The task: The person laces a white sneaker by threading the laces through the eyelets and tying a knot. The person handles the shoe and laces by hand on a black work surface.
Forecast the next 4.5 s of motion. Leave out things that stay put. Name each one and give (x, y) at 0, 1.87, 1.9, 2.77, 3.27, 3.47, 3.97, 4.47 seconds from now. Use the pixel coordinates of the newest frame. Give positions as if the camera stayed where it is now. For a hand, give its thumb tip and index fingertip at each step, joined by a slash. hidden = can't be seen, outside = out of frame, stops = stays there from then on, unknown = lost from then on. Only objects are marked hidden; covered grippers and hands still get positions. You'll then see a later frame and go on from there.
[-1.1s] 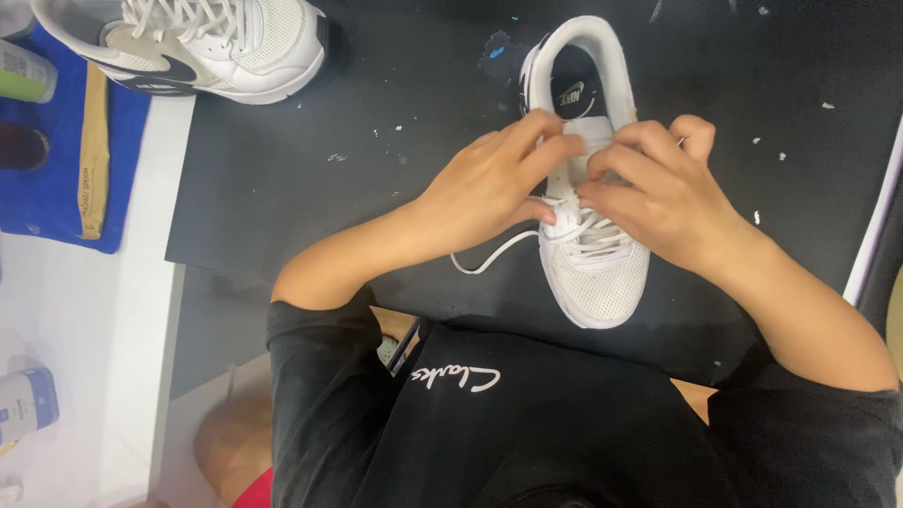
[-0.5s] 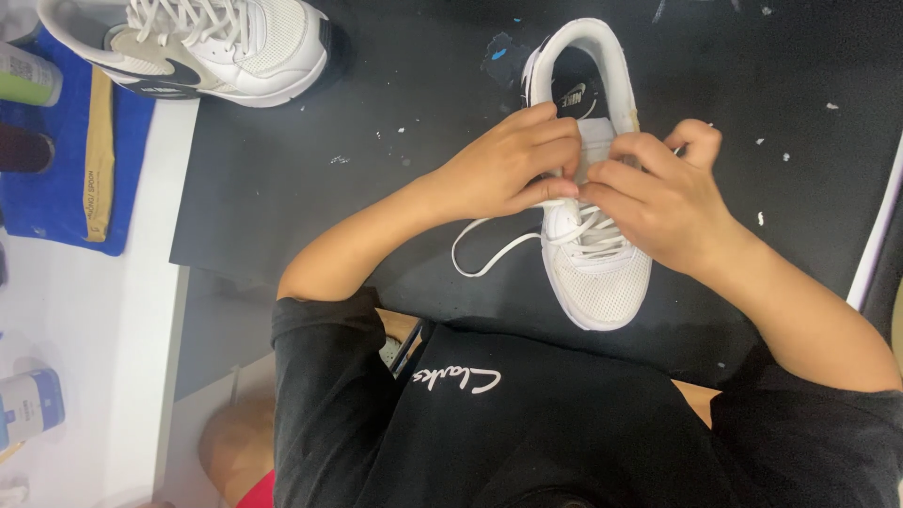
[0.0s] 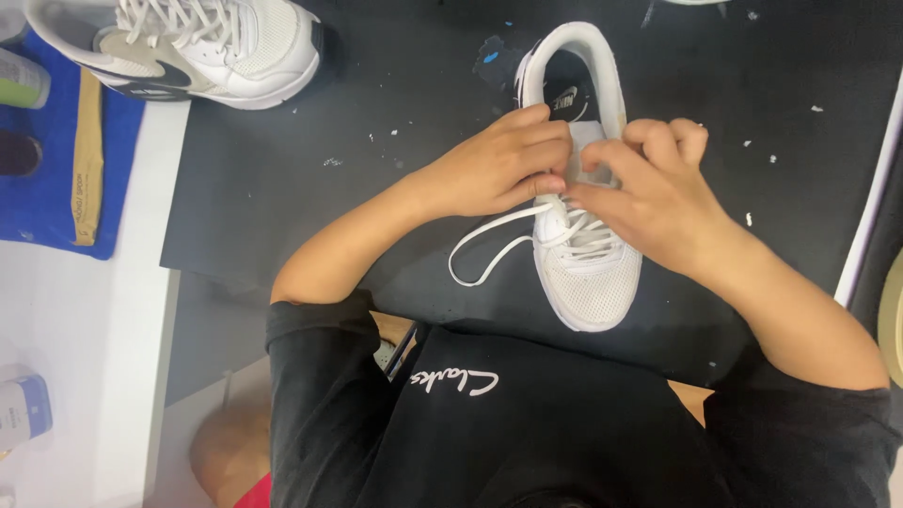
white Nike sneaker: (578, 179) (584, 176) (583, 177) (576, 151) (584, 161) (588, 166) (589, 179) (589, 179)
white shoelace: (562, 223) (601, 214) (602, 214) (613, 174) (617, 191) (619, 197) (602, 207) (598, 214)
left hand: (567, 195)/(547, 177) (565, 163)/(578, 132) (566, 161)/(579, 124) (595, 124)/(593, 106) (604, 138)/(604, 113) (615, 173)/(612, 140) (581, 478)/(590, 473) (580, 475)/(554, 466)

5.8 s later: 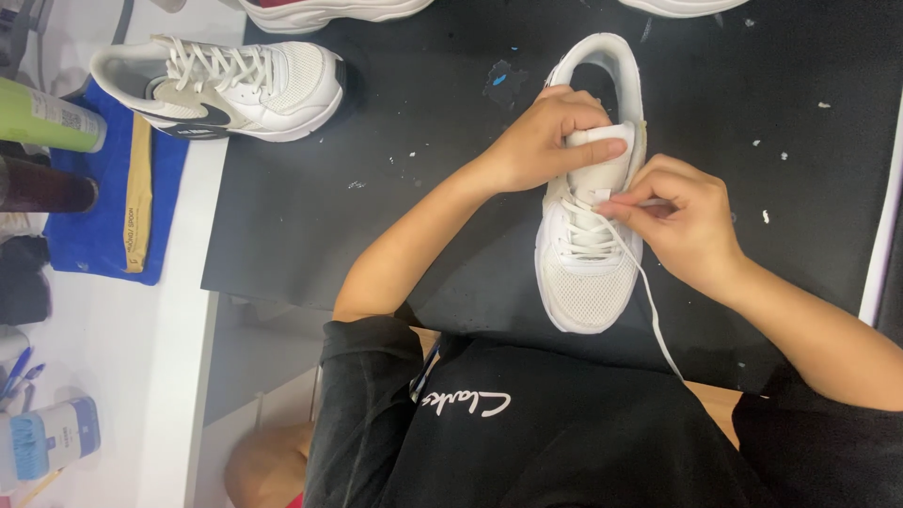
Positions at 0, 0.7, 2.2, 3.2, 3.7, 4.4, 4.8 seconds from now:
white shoelace: (601, 223) (585, 227) (610, 238) (597, 239) (623, 222) (639, 230) (652, 238)
left hand: (617, 154)/(608, 151) (618, 153)/(611, 147) (612, 154)/(606, 150) (610, 157)/(601, 149) (637, 164)/(618, 139) (645, 276)/(651, 236) (644, 263)/(630, 251)
right hand: (606, 213)/(617, 206) (591, 198)/(589, 187) (838, 386)/(822, 358) (628, 294)/(636, 285) (743, 289)/(723, 293) (662, 259)/(655, 244) (665, 253)/(655, 251)

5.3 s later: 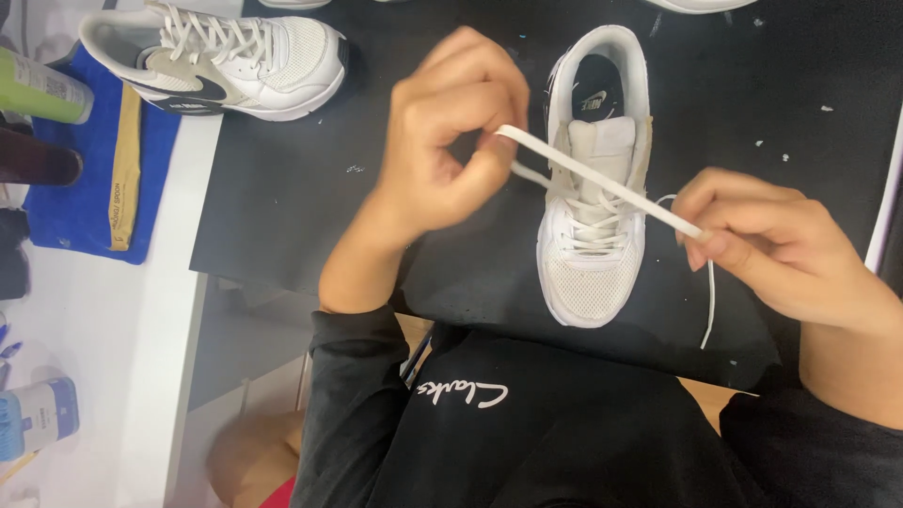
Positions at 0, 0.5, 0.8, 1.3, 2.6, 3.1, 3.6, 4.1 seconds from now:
white Nike sneaker: (594, 179) (594, 179) (594, 179) (593, 184) (590, 181) (612, 178) stops
white shoelace: (604, 190) (611, 233) (605, 225) (578, 230) (592, 229) (597, 225) stops
left hand: (502, 138)/(488, 137) (579, 293)/(621, 211) (605, 219)/(588, 203) (579, 181)/(566, 169) (593, 189)/(579, 171) (597, 196)/(574, 190) (605, 201)/(584, 193) (602, 195)/(586, 177)
right hand: (699, 246)/(693, 264) (639, 242)/(628, 230) (633, 232)/(634, 221) (595, 256)/(586, 218) (612, 173)/(614, 128) (611, 172)/(618, 130) (623, 173)/(633, 159) (627, 159)/(641, 160)

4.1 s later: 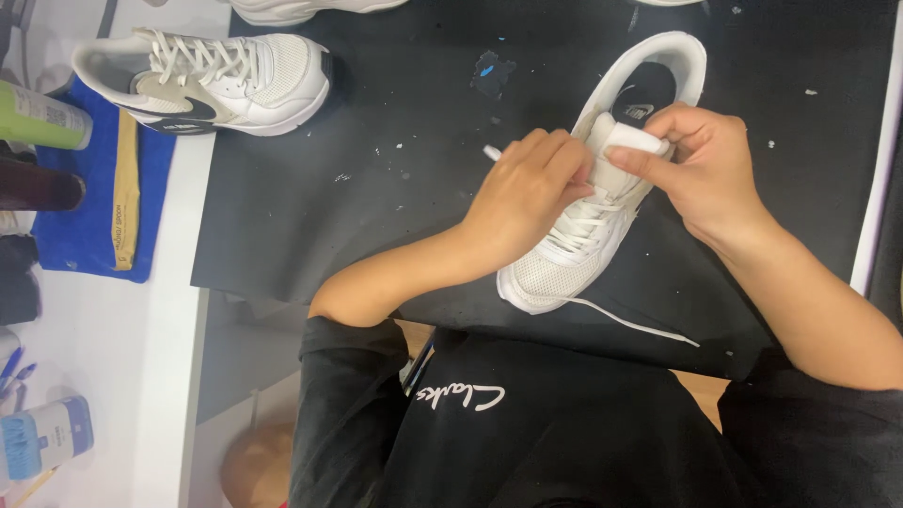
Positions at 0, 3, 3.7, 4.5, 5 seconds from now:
white shoelace: (586, 220) (588, 201) (581, 207) stops
left hand: (590, 193)/(572, 176) (381, 83)/(390, 59) (531, 149)/(528, 143) (540, 150)/(533, 142) (547, 163)/(544, 151)

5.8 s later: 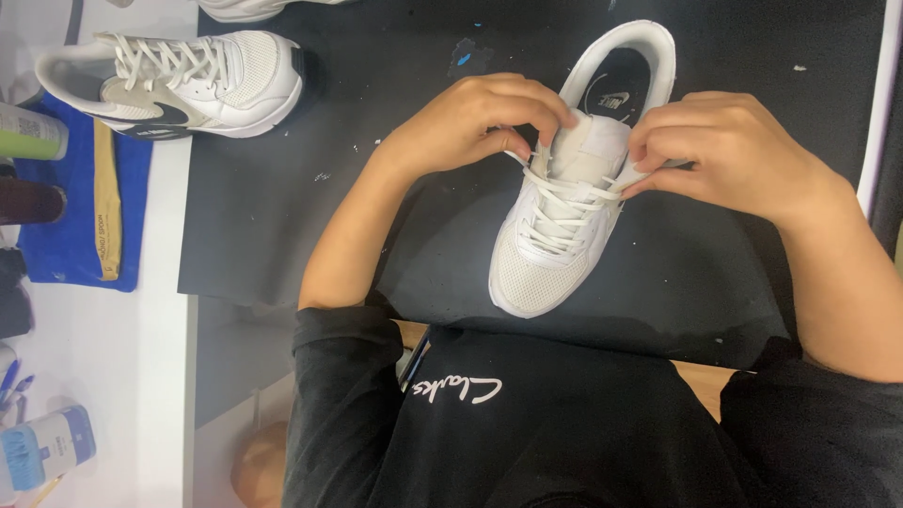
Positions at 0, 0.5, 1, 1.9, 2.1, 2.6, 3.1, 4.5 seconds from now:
white Nike sneaker: (583, 171) (583, 170) (583, 173) (579, 177) (584, 176) (597, 187) stops
white shoelace: (566, 206) (567, 206) (571, 208) (586, 213) (584, 198) (588, 190) (586, 189) (581, 194)
left hand: (532, 160)/(541, 140) (545, 150)/(543, 132) (563, 162)/(569, 143) (595, 180)/(607, 168) (551, 121)/(558, 121) outside (292, 19)/(316, 15) (241, 16)/(269, 18)
right hand: (631, 198)/(642, 165) (610, 210)/(619, 176) (605, 186)/(615, 179) (640, 124)/(622, 137) (620, 115)/(631, 155) (618, 142)/(629, 160) (666, 198)/(663, 182) (622, 199)/(629, 181)

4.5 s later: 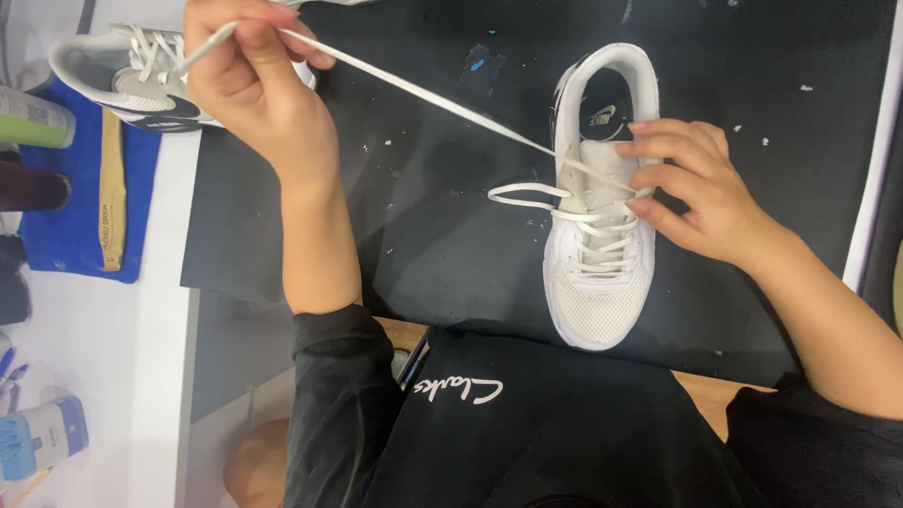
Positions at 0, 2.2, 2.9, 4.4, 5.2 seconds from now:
white Nike sneaker: (601, 198) (608, 212) (587, 213) (588, 205) (584, 211)
white shoelace: (593, 200) (620, 233) (595, 243) (599, 216) (610, 239)
left hand: (262, 12)/(289, 15) (571, 224)/(578, 200) (578, 199)/(587, 186) (594, 177)/(595, 163) (609, 206)/(612, 197)
right hand: (628, 206)/(635, 189) (812, 221)/(808, 151) (634, 217)/(641, 173) (831, 187)/(808, 179) (676, 212)/(678, 204)

